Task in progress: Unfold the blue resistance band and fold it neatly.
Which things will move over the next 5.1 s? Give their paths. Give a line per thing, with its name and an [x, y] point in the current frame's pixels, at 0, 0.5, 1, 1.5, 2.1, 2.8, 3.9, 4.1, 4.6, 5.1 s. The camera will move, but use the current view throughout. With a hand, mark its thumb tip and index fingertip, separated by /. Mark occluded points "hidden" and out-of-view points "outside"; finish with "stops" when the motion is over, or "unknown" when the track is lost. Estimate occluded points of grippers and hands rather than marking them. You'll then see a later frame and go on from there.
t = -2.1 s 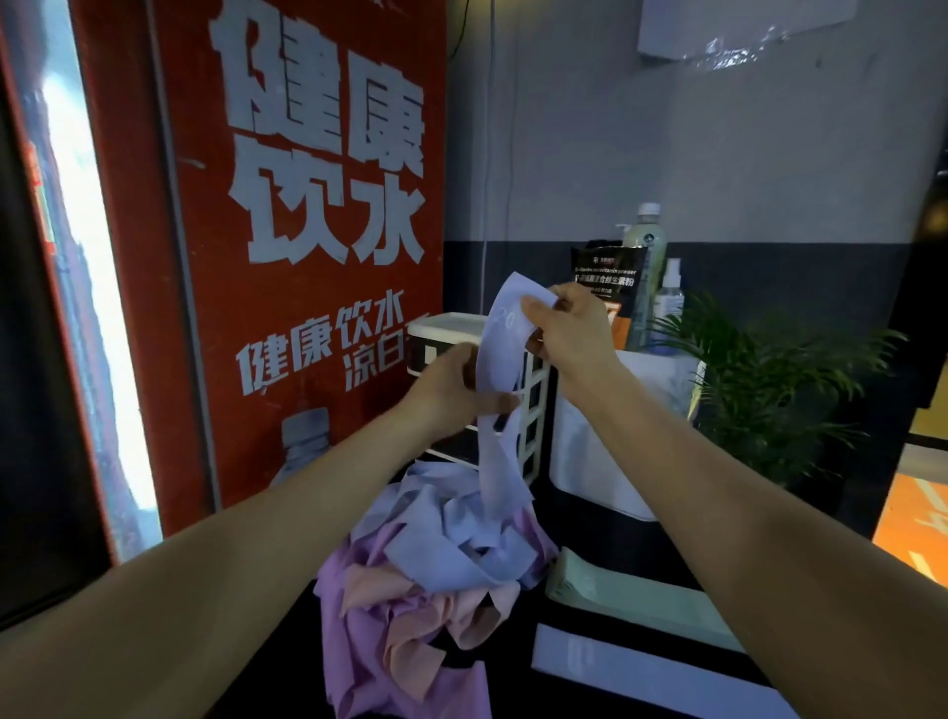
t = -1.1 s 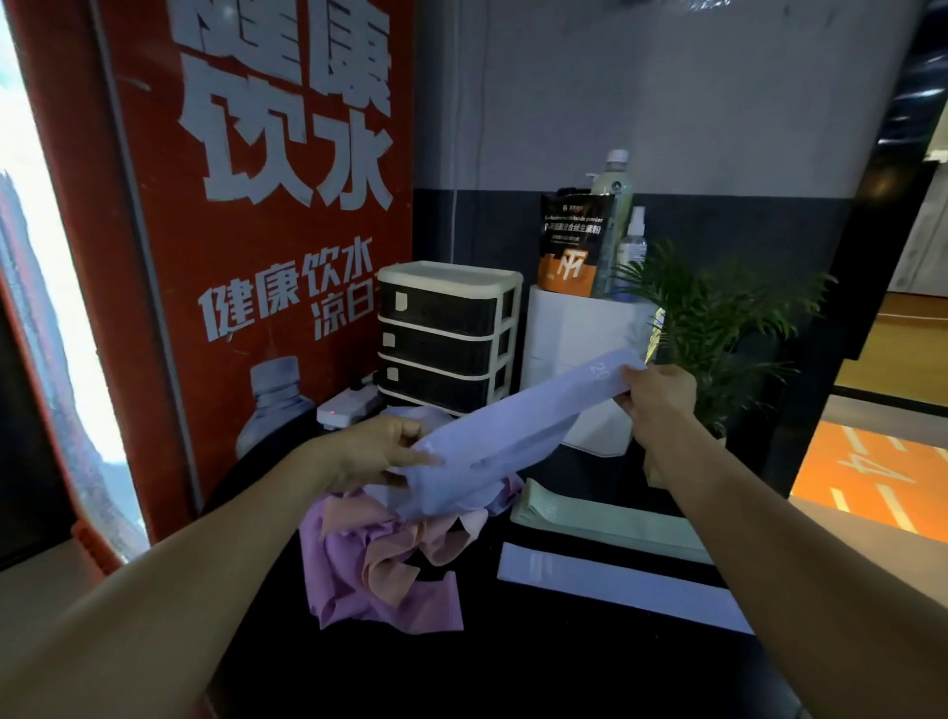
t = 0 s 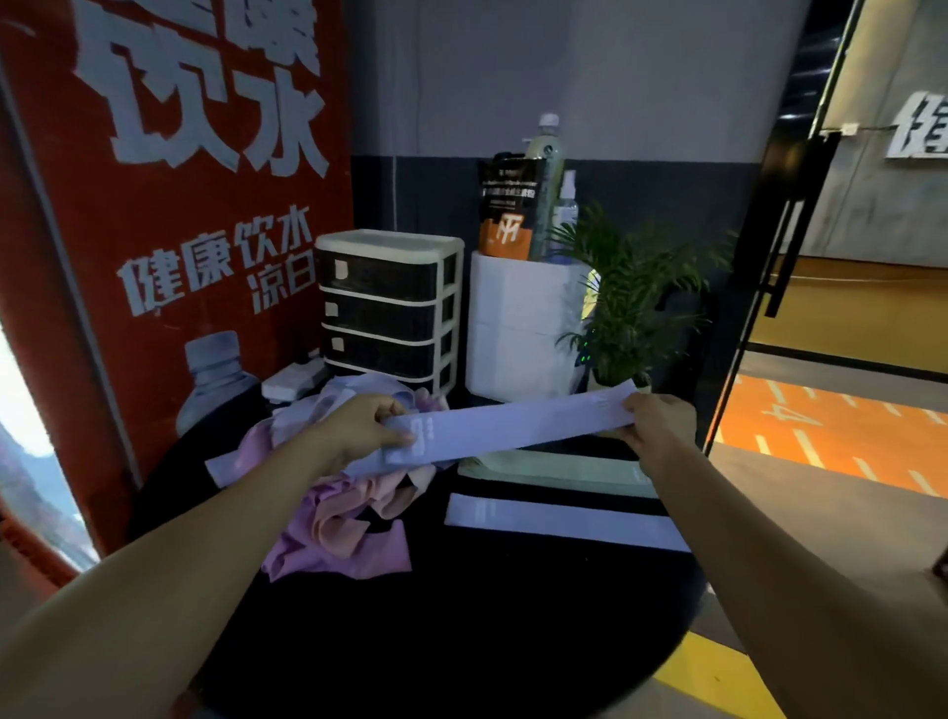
light blue resistance band: [507, 427] [574, 517] [572, 524] [571, 525] [572, 522] [579, 531] stops
light blue resistance band: hidden hidden hidden hidden [355, 448] [355, 448] [406, 410] [444, 432] [524, 462] [546, 496]
left hand: [412, 436]/[409, 423] [462, 478]/[466, 467] [468, 515]/[465, 491] [468, 535]/[462, 495] [457, 519]/[458, 499] [437, 484]/[445, 471] [381, 399]/[382, 396] [401, 424]/[388, 419] [417, 459]/[431, 457] [485, 507]/[457, 467]
right hand: [625, 402]/[620, 406] [692, 520]/[690, 508] [699, 539]/[694, 529] [594, 539]/[599, 514] [609, 530]/[596, 517] [513, 493]/[508, 477] [449, 456]/[459, 454] [501, 443]/[508, 453] [601, 456]/[592, 462] [624, 493]/[634, 499]

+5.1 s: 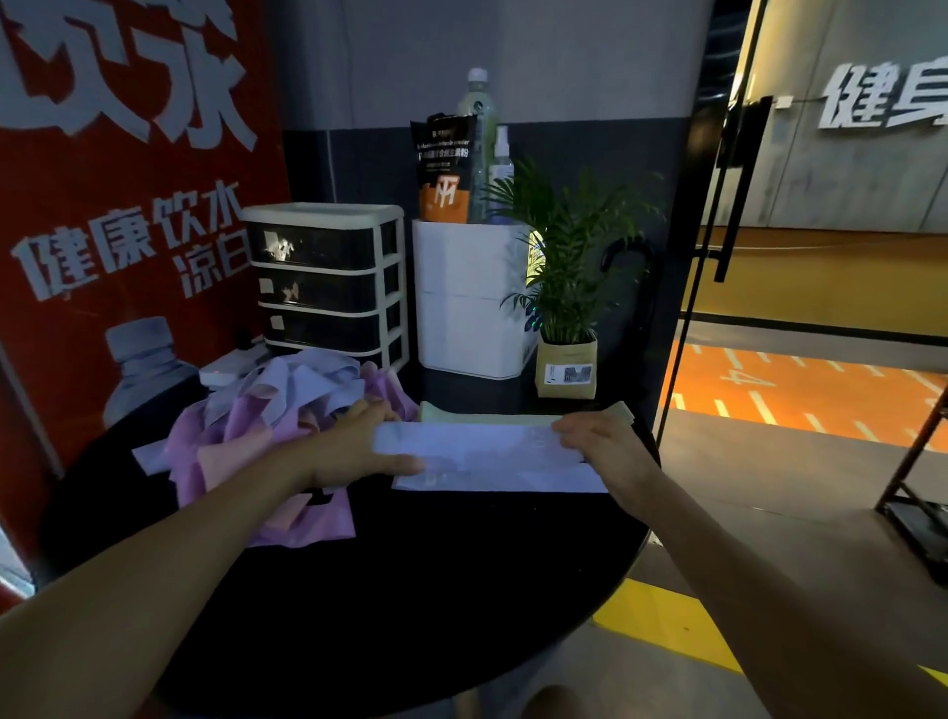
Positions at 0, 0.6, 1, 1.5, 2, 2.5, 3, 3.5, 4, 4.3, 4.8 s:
light blue resistance band: [486, 445] [518, 456] [522, 475] [510, 475] [517, 476] [519, 475] [528, 472] stops
light blue resistance band: hidden hidden hidden hidden hidden hidden hidden [281, 373] [279, 382] [284, 375] [293, 337]
left hand: [422, 460]/[399, 429] [408, 440]/[402, 443] [417, 454]/[413, 446] [420, 472]/[412, 446] [412, 481]/[409, 455] [411, 480]/[411, 455] [363, 431]/[368, 404] [248, 396]/[256, 368] [262, 396]/[273, 374] [264, 370]/[270, 370] [260, 324]/[261, 336]
right hand: [565, 438]/[578, 445] [633, 441]/[635, 432] [642, 460]/[637, 457] [579, 458]/[584, 440] [545, 482]/[531, 467] [547, 485]/[530, 470] [448, 435]/[439, 422] [298, 380]/[306, 365] [279, 410]/[286, 410] [302, 370]/[293, 377] [321, 316]/[319, 319]

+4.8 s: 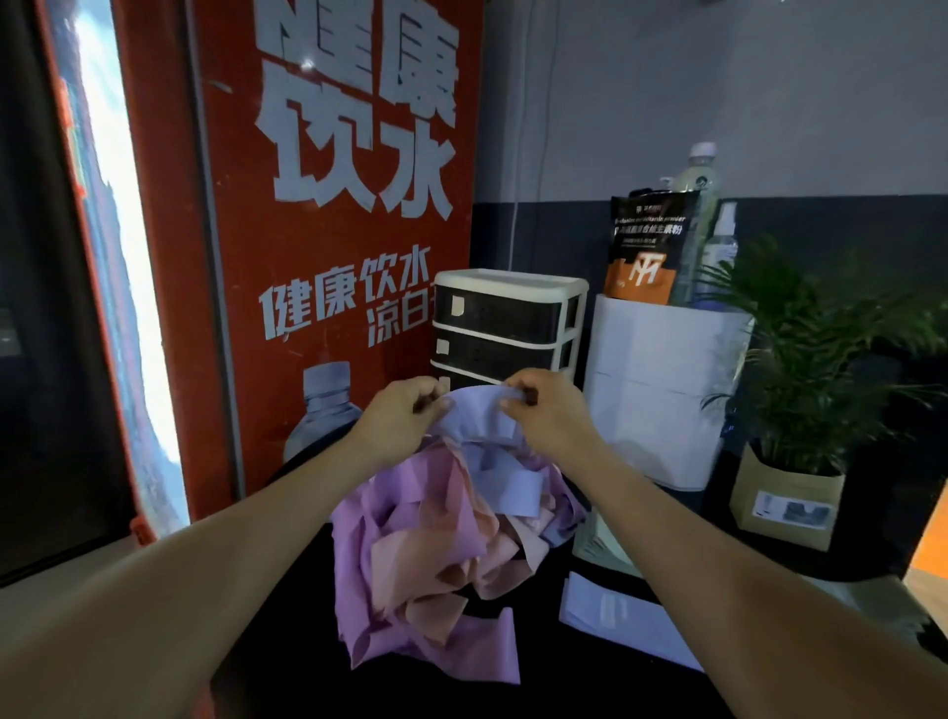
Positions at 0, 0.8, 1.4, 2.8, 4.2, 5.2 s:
light blue resistance band: [478, 415] [485, 369] [481, 339] [617, 428] [664, 564] [812, 609]
left hand: [449, 396]/[447, 409] [478, 373]/[477, 338] [470, 294]/[477, 311] [492, 542]/[484, 502] [528, 502]/[531, 492] [831, 408]/[830, 417]
right hand: [511, 397]/[507, 400] [516, 316]/[510, 296] [528, 257]/[524, 231] [722, 341]/[725, 351] [835, 501]/[811, 499] [844, 405]/[847, 409]

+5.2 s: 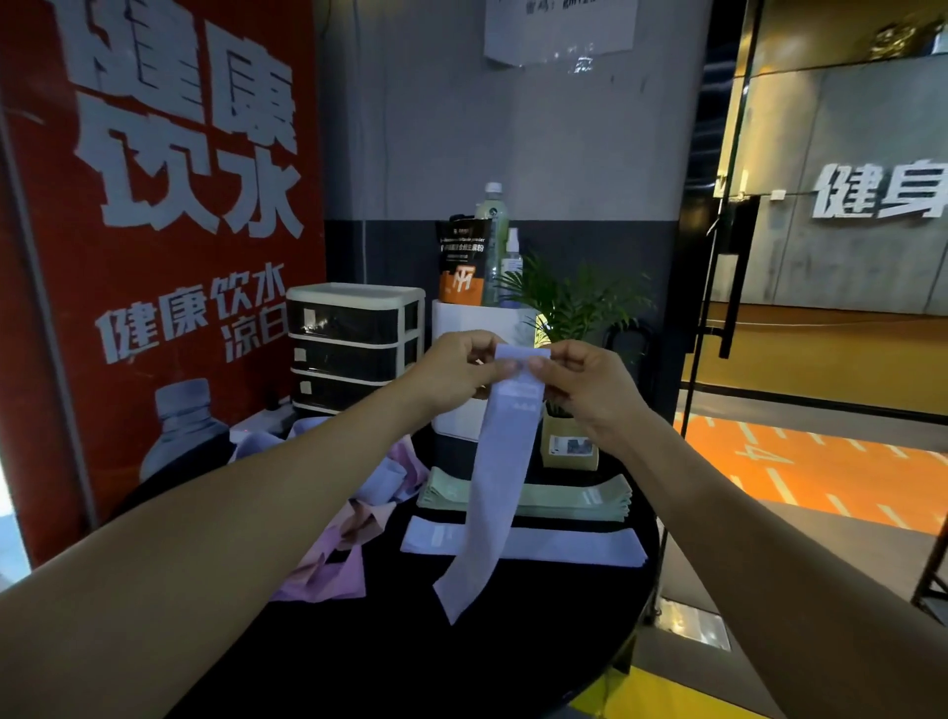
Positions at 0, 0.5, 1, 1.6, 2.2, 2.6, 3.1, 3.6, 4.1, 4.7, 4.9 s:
light blue resistance band: [499, 474] [481, 443] [498, 508] [504, 546] [514, 546] [518, 544] [505, 550] stops
light blue resistance band: hidden hidden hidden [351, 469] [351, 469] [351, 469] [351, 469] [337, 463] [333, 446] [342, 394] [325, 387]
left hand: [518, 363]/[517, 368] [413, 360]/[418, 360] [398, 492]/[404, 496] [406, 533]/[400, 522] [421, 548]/[410, 517] [417, 547]/[411, 521] [387, 495]/[393, 479] [305, 467]/[309, 440] [301, 452]/[294, 427] [293, 372]/[291, 385] [256, 327]/[267, 332]
right hand: [525, 361]/[528, 363] [548, 515]/[551, 514] [612, 499]/[595, 502] [606, 521]/[589, 509] [520, 550]/[515, 531] [525, 550]/[517, 533] [455, 503]/[450, 489] [357, 470]/[359, 453] [340, 414]/[332, 419] [342, 322]/[334, 322] [340, 316]/[336, 318]

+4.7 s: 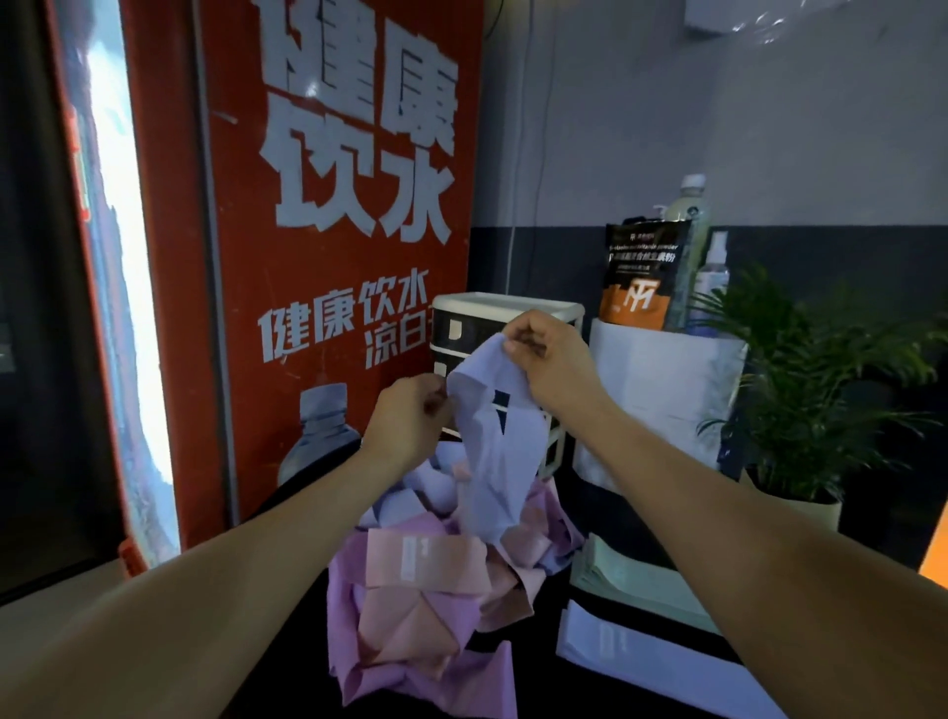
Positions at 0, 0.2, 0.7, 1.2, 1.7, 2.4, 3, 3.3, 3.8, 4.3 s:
light blue resistance band: [496, 430] [478, 419] [466, 383] [504, 410] [534, 444] [642, 535] [792, 717] outside outside outside
left hand: [445, 398]/[442, 415] [411, 341]/[422, 348] [453, 328]/[458, 322] [500, 338]/[513, 322] [496, 297]/[512, 287] [483, 422]/[490, 419] [563, 572]/[559, 564] [565, 608]/[557, 595] [570, 635]/[561, 612] [570, 627]/[561, 610]
right hand: [510, 343]/[501, 343] [510, 335]/[505, 338] [494, 337]/[488, 332] [518, 352]/[512, 348] [512, 423]/[527, 422] [751, 588]/[772, 602] [916, 674]/[940, 713] [925, 707]/outside [792, 695]/[800, 670] [772, 718]/[753, 686]

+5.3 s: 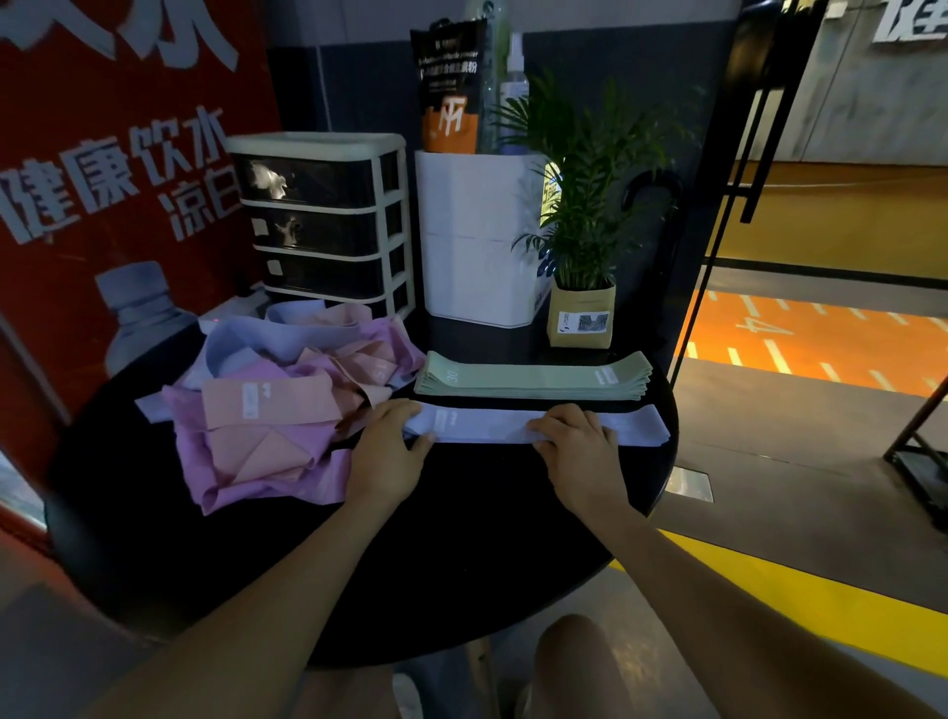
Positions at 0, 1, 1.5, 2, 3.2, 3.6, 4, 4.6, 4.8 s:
light blue resistance band: [526, 426] [349, 322] [349, 322] [349, 322] [349, 322] [349, 322] [349, 322] hidden hidden
light blue resistance band: [267, 336] [302, 329] [277, 271] [206, 202] [433, 263] [493, 348] [530, 404] [537, 423] [535, 423]
left hand: [426, 432]/[417, 408] [265, 332]/[271, 309] [265, 297]/[261, 263] [201, 139]/[201, 168] [432, 313]/[428, 291] [397, 368]/[382, 368] [435, 378]/[427, 372] [433, 410]/[433, 389] [500, 432]/[501, 391]
right hand: [541, 436]/[529, 419] [353, 329]/[345, 312] [304, 255]/[301, 257] [252, 117]/[236, 114] [508, 179]/[502, 189] [611, 313]/[610, 323] [661, 389]/[660, 393] [653, 411]/[661, 394] [583, 444]/[586, 403]

